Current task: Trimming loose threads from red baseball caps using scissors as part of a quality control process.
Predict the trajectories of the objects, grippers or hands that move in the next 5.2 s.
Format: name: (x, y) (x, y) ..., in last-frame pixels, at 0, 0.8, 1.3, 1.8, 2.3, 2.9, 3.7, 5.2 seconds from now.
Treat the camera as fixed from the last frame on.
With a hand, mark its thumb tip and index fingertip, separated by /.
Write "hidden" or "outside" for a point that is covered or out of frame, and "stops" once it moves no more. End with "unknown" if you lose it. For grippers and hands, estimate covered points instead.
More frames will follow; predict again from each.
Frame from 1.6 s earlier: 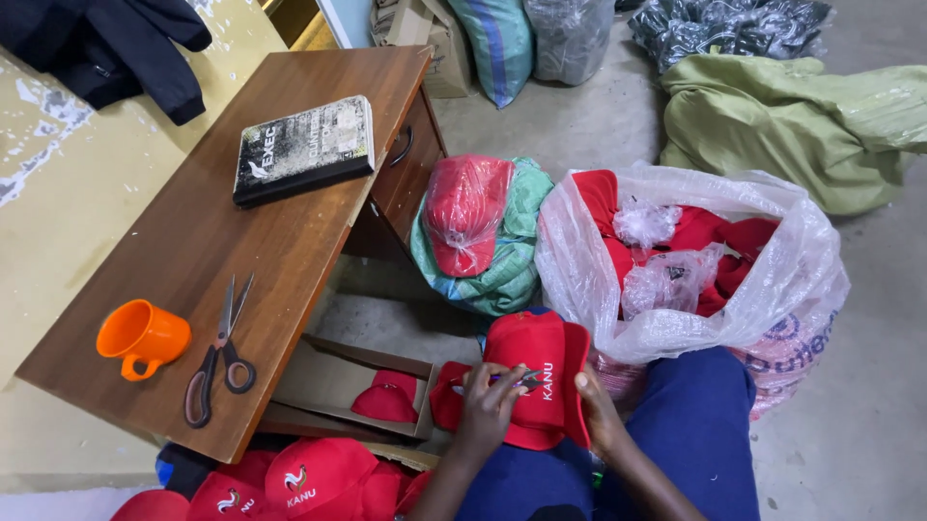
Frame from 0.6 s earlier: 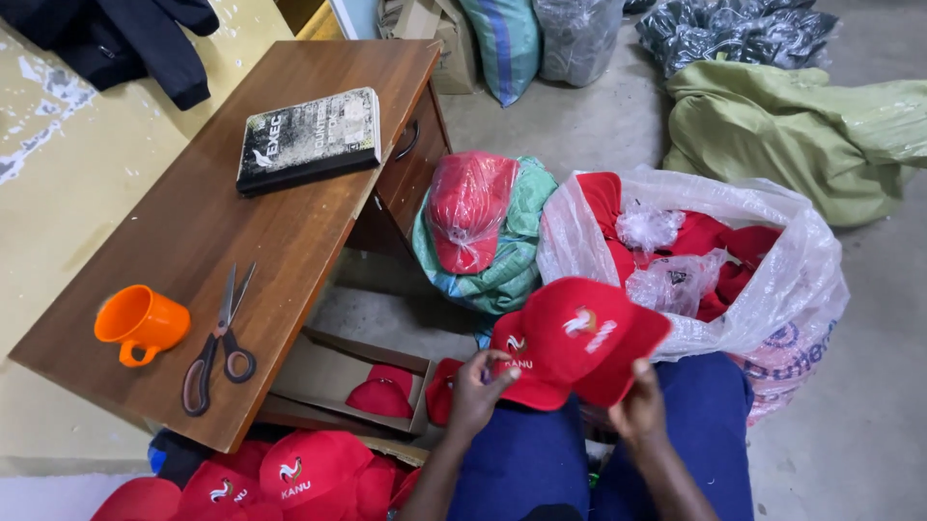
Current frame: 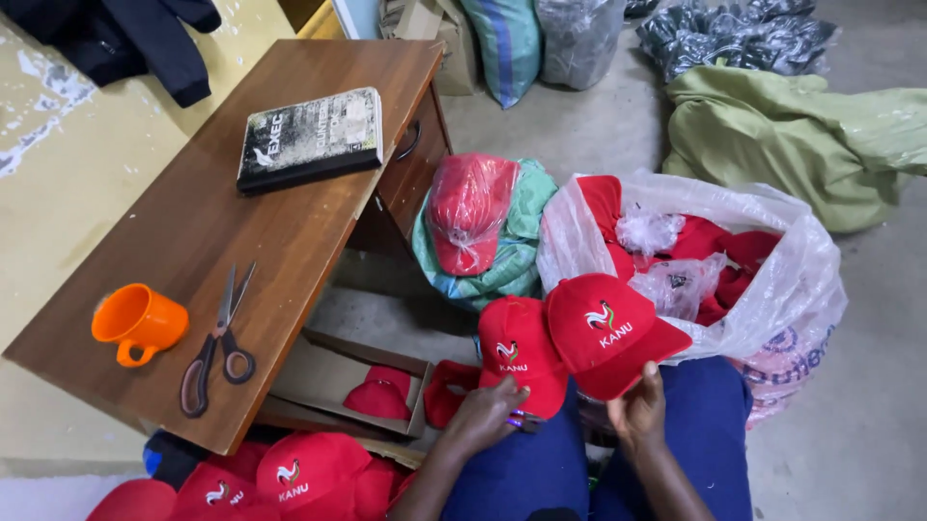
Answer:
red KANU baseball cap: (608, 333) (573, 338) (569, 335) (563, 354) (556, 367) (541, 386) (554, 374) (555, 379)
small purple thread snips: (521, 421) hidden hidden hidden (474, 364) (493, 375) (519, 391) (523, 387)
left hand: (518, 423)/(529, 391) (549, 432)/(561, 431) (538, 385)/(562, 355) (538, 375)/(530, 335) (483, 353)/(479, 326) (466, 357)/(478, 360) (525, 403)/(524, 365) (522, 393)/(526, 367)
right hand: (651, 363)/(642, 329) (592, 399)/(578, 356) (581, 406)/(571, 365) (603, 399)/(577, 361) (601, 417)/(568, 376) (616, 432)/(573, 393) (580, 406)/(566, 359) (584, 419)/(567, 373)

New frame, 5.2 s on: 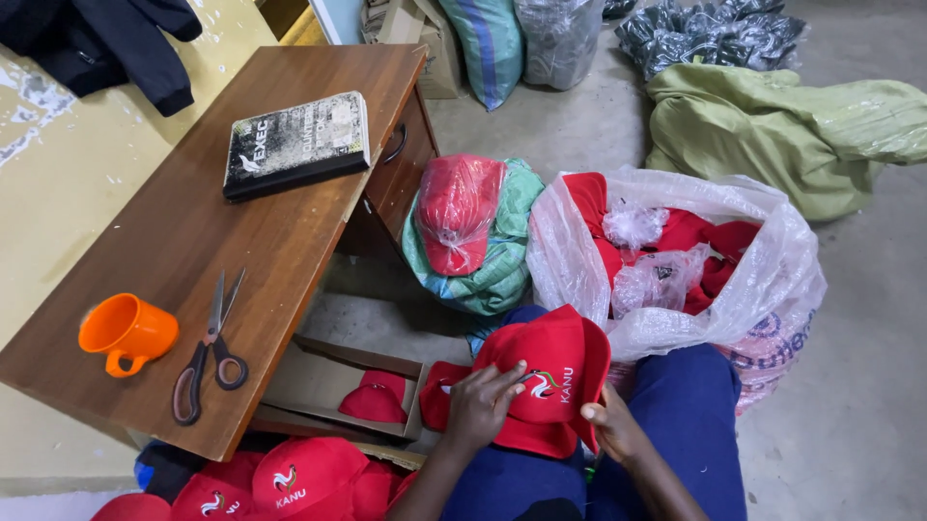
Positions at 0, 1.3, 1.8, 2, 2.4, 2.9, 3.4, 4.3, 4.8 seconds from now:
red KANU baseball cap: (550, 370) (545, 375) (493, 362) (349, 411) (175, 502) outside hidden hidden hidden
red KANU baseball cap: (536, 437) (536, 437) (529, 380) (528, 367) (525, 365) (525, 373) (512, 388) (574, 357) (583, 360)
small purple thread snips: (519, 379) hidden (396, 369) (330, 407) outside outside (459, 358) (522, 371) (560, 379)
left hand: (518, 385)/(522, 360) (494, 377)/(492, 353) (409, 362)/(414, 341) (325, 416)/(315, 380) outside outside (456, 357)/(461, 337) (509, 353)/(514, 339) (562, 396)/(550, 357)
right hand: (580, 408)/(561, 364) (582, 415)/(558, 370) (574, 393)/(551, 363) (556, 408)/(541, 380) (540, 425)/(530, 392) (531, 432)/(522, 401) (575, 435)/(531, 425) (607, 398)/(585, 355) (623, 403)/(593, 358)

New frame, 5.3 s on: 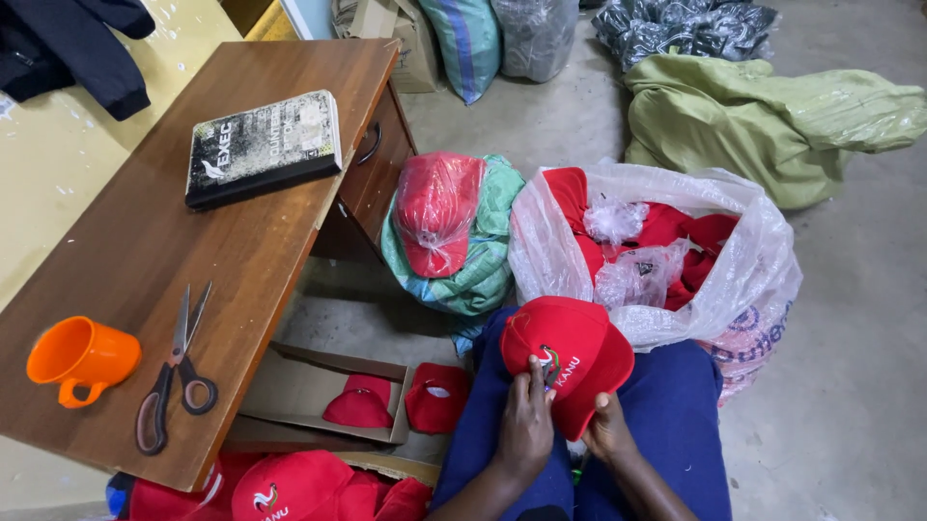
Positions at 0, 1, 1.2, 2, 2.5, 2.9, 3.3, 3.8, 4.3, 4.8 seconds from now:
small purple thread snips: (546, 378) (530, 374) (526, 376) (528, 378) (525, 380) (527, 376) (512, 375) stops
left hand: (554, 392)/(535, 358) (523, 389)/(542, 371) (520, 384)/(534, 366) (521, 385)/(535, 370) (518, 385)/(536, 370) (521, 383)/(534, 365) (512, 387)/(518, 357) (515, 382)/(519, 357) stops
right hand: (602, 398)/(576, 351) (598, 385)/(569, 350) (596, 376)/(561, 348) (593, 377)/(560, 349) (593, 380)/(557, 350) (598, 385)/(562, 350) (604, 403)/(570, 371) stops

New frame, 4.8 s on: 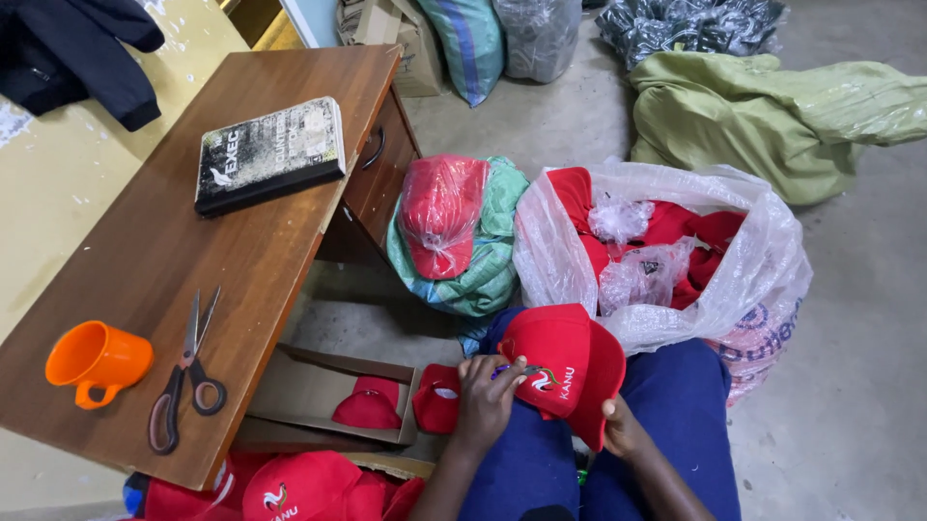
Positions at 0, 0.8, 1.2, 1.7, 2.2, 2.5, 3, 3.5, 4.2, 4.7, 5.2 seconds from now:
small purple thread snips: (514, 370) (533, 384) (537, 380) (535, 376) (534, 378) (532, 374) (537, 379) (534, 378) (543, 379) (544, 374) (545, 385)
left hand: (514, 377)/(524, 358) (545, 392)/(546, 367) (539, 391)/(542, 365) (534, 389)/(543, 366) (534, 387)/(538, 365) (537, 383)/(540, 361) (538, 390)/(548, 367) (534, 393)/(546, 368) (539, 391)/(546, 366) (537, 384)/(553, 366) (543, 395)/(547, 372)
right hand: (604, 403)/(571, 367) (595, 397)/(556, 357) (589, 396)/(557, 363) (585, 399)/(558, 364) (583, 401)/(556, 368) (592, 383)/(556, 360) (597, 380)/(556, 354) (591, 381)/(556, 357) (599, 378)/(557, 359) (602, 373)/(560, 356) (609, 367)/(574, 350)

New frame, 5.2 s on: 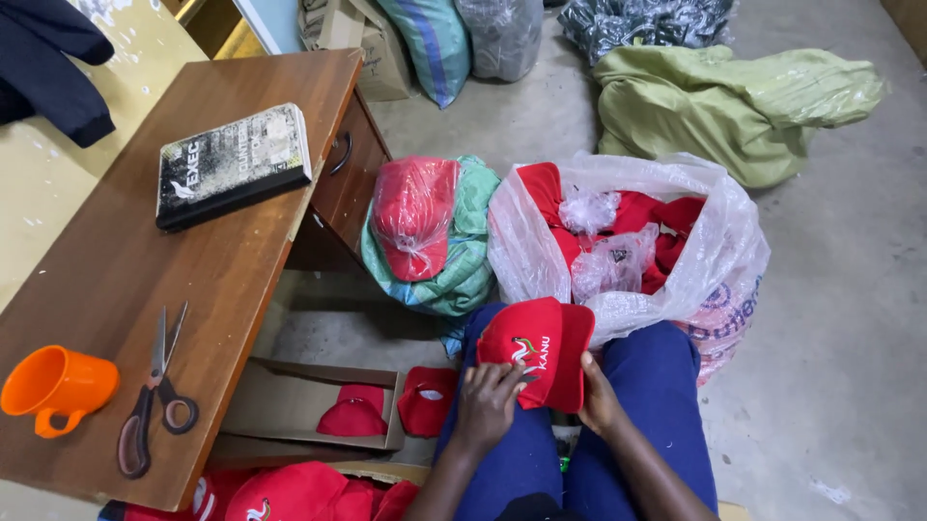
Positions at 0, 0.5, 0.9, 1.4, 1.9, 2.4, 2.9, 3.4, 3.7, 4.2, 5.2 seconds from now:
small purple thread snips: (521, 375) (524, 376) (523, 376) (521, 376) (489, 401) (512, 412) (573, 280) hidden hidden hidden (493, 197)
crumpled clear plastic bag: (613, 260) (613, 260) (613, 260) (613, 260) (613, 260) (613, 260) (613, 260) (645, 258) (655, 246) (660, 208) (669, 234)
stack of red caps: hidden hidden hidden hidden hidden hidden (584, 243) (584, 243) (584, 247) (568, 243) (561, 198)
left hand: (521, 385)/(523, 362) (526, 385)/(525, 363) (526, 385)/(525, 364) (522, 382)/(525, 364) (479, 376)/(490, 377) (496, 438)/(493, 431) (589, 275)/(594, 275) (556, 251)/(560, 242) (554, 252)/(555, 256) (529, 250)/(530, 249) (512, 199)/(522, 190)
right hand: (583, 353)/(550, 340) (573, 361)/(541, 351) (568, 366)/(538, 353) (571, 364)/(538, 354) (605, 355)/(586, 331) (409, 519)/(387, 487) (595, 277)/(601, 268) (614, 270)/(652, 267) (624, 268)/(660, 240) (607, 220)/(610, 209) (584, 315)/(590, 293)

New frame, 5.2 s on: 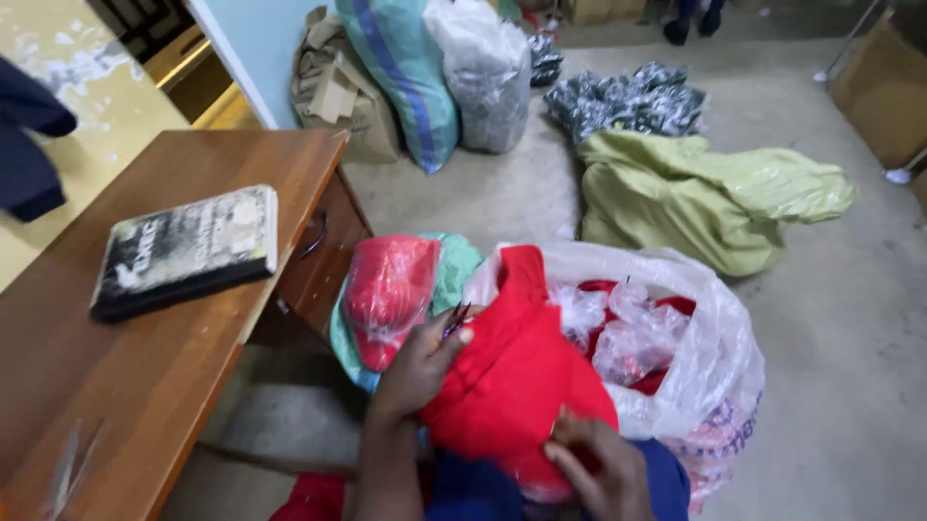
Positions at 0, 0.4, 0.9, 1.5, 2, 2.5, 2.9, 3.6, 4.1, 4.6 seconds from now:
small purple thread snips: (455, 321) (473, 430) hidden hidden (481, 340) (508, 392) (530, 433) (486, 439) (456, 443) (437, 455)
stack of red caps: (514, 391) outside (473, 494) (519, 419) outside outside outside outside hidden hidden
stack of red caps: (521, 271) (521, 271) (521, 271) (513, 285) (585, 370) outside outside outside outside outside
left hand: (474, 329)/(488, 312) (487, 438)/(497, 443) (535, 358)/(535, 362) (549, 309)/(552, 301) (529, 358)/(516, 331) (524, 419)/(537, 397) (534, 427)/(556, 432) (502, 498)/(517, 474) (470, 440)/(491, 428) (453, 448)/(466, 445)
right hand: (553, 450)/(560, 424) outside (517, 499)/(512, 487) (532, 469)/(526, 461) (664, 452)/(655, 442) (714, 489)/(703, 460) outside/(675, 516) outside outside outside

